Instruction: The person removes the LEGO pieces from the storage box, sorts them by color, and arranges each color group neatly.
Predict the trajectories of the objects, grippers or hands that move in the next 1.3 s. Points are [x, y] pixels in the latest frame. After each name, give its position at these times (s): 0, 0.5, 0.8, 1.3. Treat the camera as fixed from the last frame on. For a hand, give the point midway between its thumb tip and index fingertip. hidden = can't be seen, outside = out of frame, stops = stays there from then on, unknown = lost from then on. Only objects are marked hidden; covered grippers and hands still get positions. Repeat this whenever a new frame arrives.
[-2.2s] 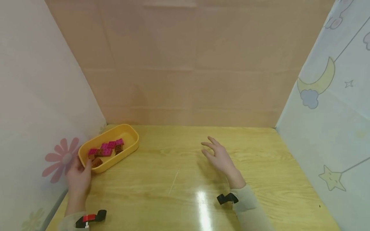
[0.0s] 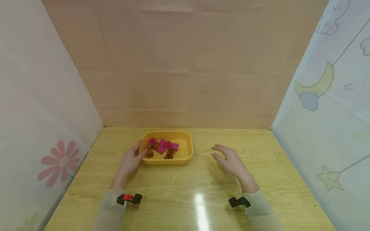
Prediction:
right hand: [215, 153] [207, 152] [199, 150] [182, 147]

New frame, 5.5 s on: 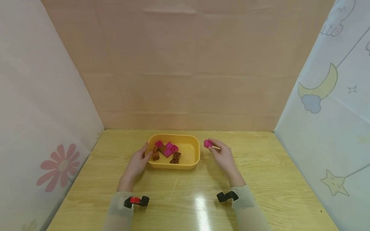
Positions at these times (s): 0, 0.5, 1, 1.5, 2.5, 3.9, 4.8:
pink square LEGO brick: [208, 144] [212, 145] [210, 152] stops
right hand: [212, 144] [216, 146] [213, 152] [212, 154] [212, 154] [213, 153] [183, 148]

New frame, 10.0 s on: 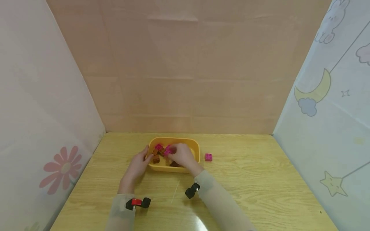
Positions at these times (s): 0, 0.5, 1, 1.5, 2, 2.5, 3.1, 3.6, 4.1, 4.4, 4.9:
pink square LEGO brick: [168, 151] [181, 144] [187, 144] [192, 145] [202, 144] [211, 147] [219, 150] [218, 155] stops
right hand: [170, 153] [182, 145] [190, 146] [196, 146] [206, 145] [216, 148] [224, 151] [223, 155] stops

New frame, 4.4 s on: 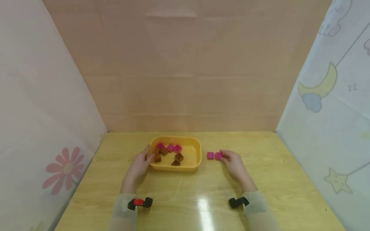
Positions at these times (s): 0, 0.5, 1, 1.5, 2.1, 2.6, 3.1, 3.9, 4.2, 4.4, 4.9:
right hand: [225, 155] [224, 155] [224, 155] [224, 155] [224, 155] [223, 154] [226, 151] [223, 150] [219, 147] [210, 144] [185, 143]

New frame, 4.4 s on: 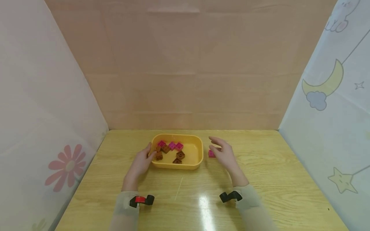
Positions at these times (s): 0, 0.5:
right hand: [212, 143] [187, 142]

